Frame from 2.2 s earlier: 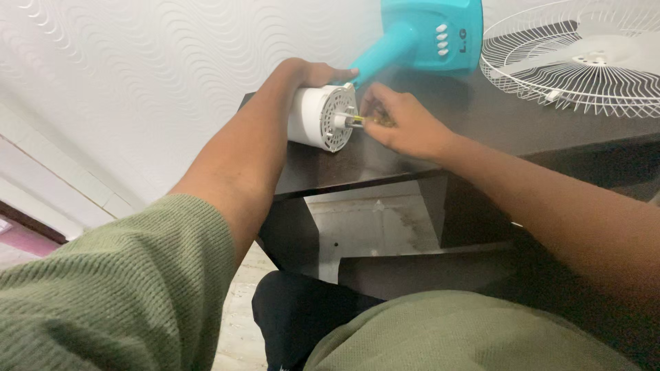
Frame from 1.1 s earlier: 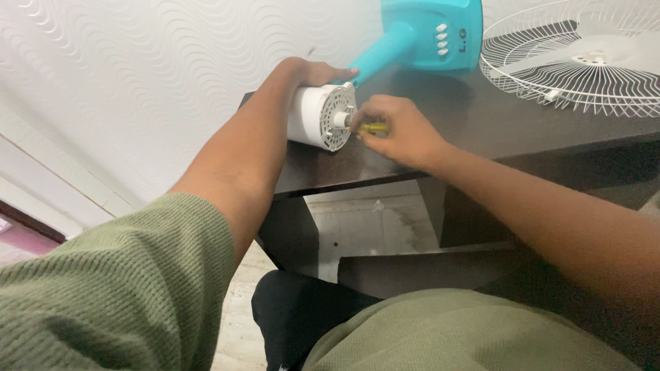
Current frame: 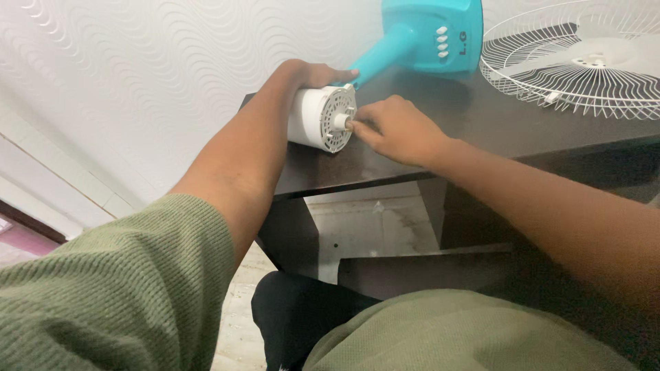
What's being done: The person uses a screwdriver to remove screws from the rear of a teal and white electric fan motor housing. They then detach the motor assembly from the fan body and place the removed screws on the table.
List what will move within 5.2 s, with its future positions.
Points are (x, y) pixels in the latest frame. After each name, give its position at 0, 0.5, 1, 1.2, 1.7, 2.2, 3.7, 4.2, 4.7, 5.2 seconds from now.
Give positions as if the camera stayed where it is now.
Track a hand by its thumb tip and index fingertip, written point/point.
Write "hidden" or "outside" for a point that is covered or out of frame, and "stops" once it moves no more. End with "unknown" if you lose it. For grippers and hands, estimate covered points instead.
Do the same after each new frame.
yellow screwdriver: (365, 126) (368, 125) (366, 124) (369, 118) (349, 78) (359, 94) (364, 113) (364, 116) (358, 127) (364, 133)
left hand: (359, 76)/(342, 91) (359, 76)/(342, 92) (360, 78)/(343, 90) (359, 76)/(342, 90) (354, 77)/(340, 84) (358, 75)/(341, 93) (360, 78)/(343, 100) (359, 78)/(340, 100) (340, 30)/(331, 39) (353, 145)/(367, 161)
right hand: (353, 130)/(358, 127) (351, 131)/(355, 126) (350, 135)/(352, 124) (352, 128)/(354, 115) (334, 89)/(339, 87) (351, 88)/(355, 93) (356, 109)/(361, 113) (357, 111)/(360, 115) (358, 116)/(368, 121) (370, 139)/(366, 126)

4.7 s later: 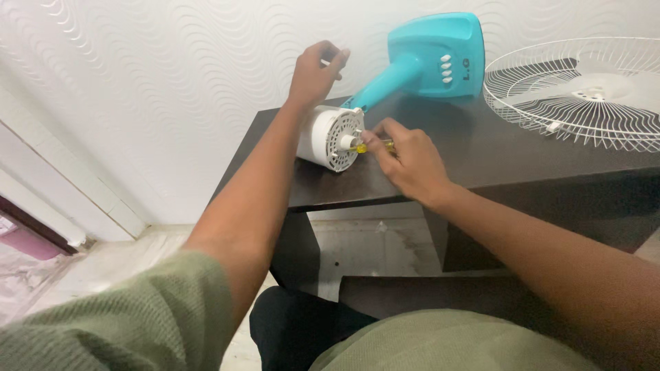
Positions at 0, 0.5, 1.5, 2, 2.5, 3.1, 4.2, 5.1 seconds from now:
yellow screwdriver: (367, 147) (373, 153) (381, 153) (380, 153) (379, 150) stops
left hand: (351, 55)/(343, 62) (361, 164)/(374, 180) (367, 149)/(375, 160) (363, 146)/(374, 158) (364, 145)/(373, 153) (364, 142)/(371, 149) stops
right hand: (367, 137)/(376, 142) (378, 160)/(375, 147) (377, 159)/(375, 147) (377, 158)/(373, 148) (387, 152)/(387, 143) (386, 156)/(378, 143) (396, 149)/(389, 140) (396, 153)/(392, 140)

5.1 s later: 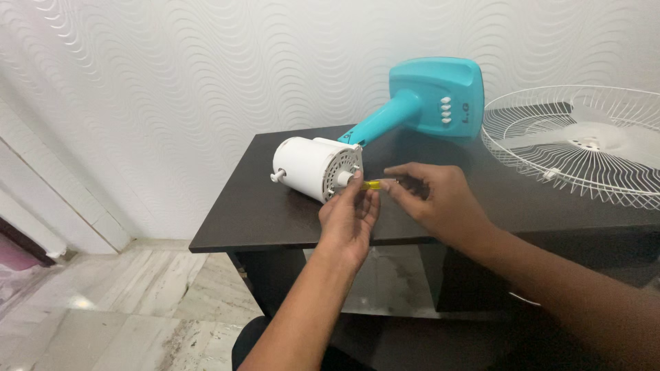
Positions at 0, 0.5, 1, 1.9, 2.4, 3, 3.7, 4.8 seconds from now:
yellow screwdriver: (374, 184) (377, 185) (381, 190) (375, 182) (374, 180) (373, 179) (361, 178) (351, 186)
left hand: (358, 176)/(361, 183) (357, 180)/(361, 183) (365, 183)/(373, 188) (343, 181)/(317, 137) (338, 181)/(317, 141) (339, 179)/(317, 139) (333, 168)/(309, 137) (325, 165)/(311, 139)
right hand: (391, 191)/(387, 177) (393, 187)/(388, 181) (384, 196)/(379, 183) (391, 187)/(385, 174) (390, 183)/(382, 173) (383, 183)/(378, 174) (348, 192)/(346, 175) (350, 196)/(349, 182)

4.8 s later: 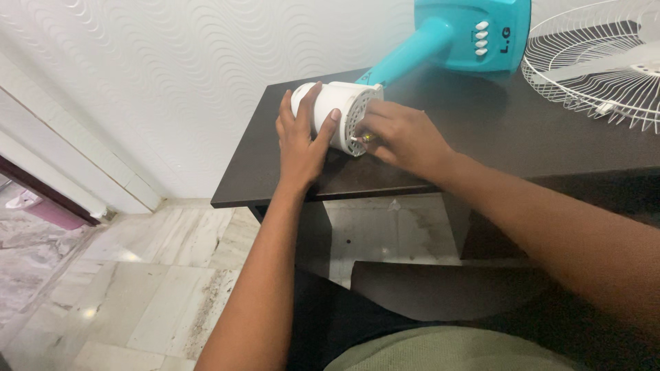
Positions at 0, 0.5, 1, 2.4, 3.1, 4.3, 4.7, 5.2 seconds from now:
yellow screwdriver: (368, 137) (368, 132) (380, 120) (389, 99) (373, 135) (365, 135) (476, 70) outside
teal fan body with white motor: (408, 56) (408, 56) (408, 52) (410, 50) (413, 52) (415, 47) (408, 47) (420, 35)
left hand: (337, 115)/(319, 86) (337, 114)/(320, 86) (344, 119)/(319, 85) (356, 147)/(318, 84) (362, 154)/(322, 85) (360, 154)/(324, 85) (329, 102)/(314, 91) (408, 82)/(403, 27)
right hand: (368, 148)/(365, 133) (363, 145)/(367, 127) (368, 129)/(371, 117) (402, 70)/(394, 86) (361, 148)/(366, 131) (366, 152)/(370, 130) (452, 84)/(457, 79) (642, 35)/(648, 24)

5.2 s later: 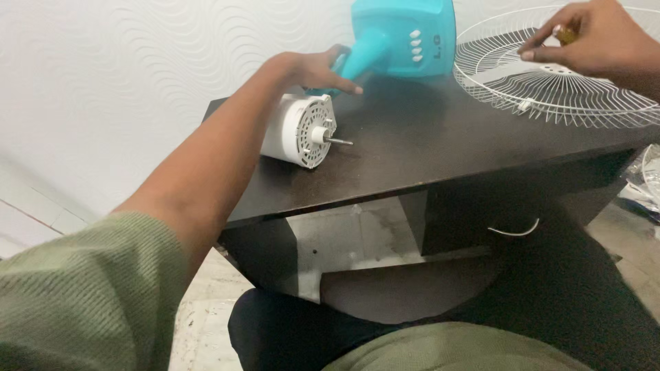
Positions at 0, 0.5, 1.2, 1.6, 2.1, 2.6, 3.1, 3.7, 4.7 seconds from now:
yellow screwdriver: (563, 34) (528, 60) (508, 78) (501, 28) (487, 34) (469, 43) (381, 111) (350, 115) (352, 107)
teal fan body with white motor: (361, 57) (358, 59) (357, 60) (354, 59) (355, 62) (353, 59) (357, 55) (354, 71) (354, 67)
left hand: (353, 97)/(346, 50) (341, 97)/(343, 50) (341, 96)/(342, 49) (339, 94)/(341, 52) (340, 97)/(340, 55) (337, 68)/(335, 55) (288, 63)/(278, 75) (299, 88)/(286, 95) (332, 94)/(309, 93)
right hand: (528, 60)/(532, 51) (516, 84)/(514, 74) (512, 91)/(502, 82) (475, 50)/(477, 45) (467, 43)/(461, 36) (439, 4)/(422, 8) (361, 118)/(359, 107) (328, 125)/(327, 101) (331, 111)/(333, 98)

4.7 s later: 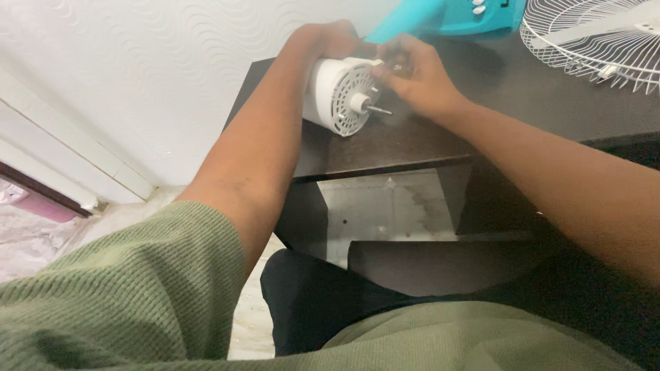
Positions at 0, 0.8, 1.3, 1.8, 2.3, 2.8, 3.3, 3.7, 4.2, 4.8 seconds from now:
yellow screwdriver: (398, 67) (436, 39) (478, 29) (490, 28) (521, 9) outside (522, 59) (506, 54) (497, 40) (395, 51)
teal fan body with white motor: (402, 21) (388, 12) (362, 4) outside (400, 6) (434, 23) (432, 51) (418, 45) (414, 41) (394, 39)
left hand: (375, 53)/(350, 52) (357, 54)/(337, 32) (331, 42)/(315, 18) (356, 36)/outside (370, 54)/outside (376, 91)/(374, 45) (375, 103)/(359, 81) (373, 81)/(358, 72) (369, 78)/(347, 69) (363, 82)/(347, 71)
right hand: (374, 72)/(377, 57) (416, 21)/(418, 34) (459, 20)/outside (476, 36)/(478, 32) unknown

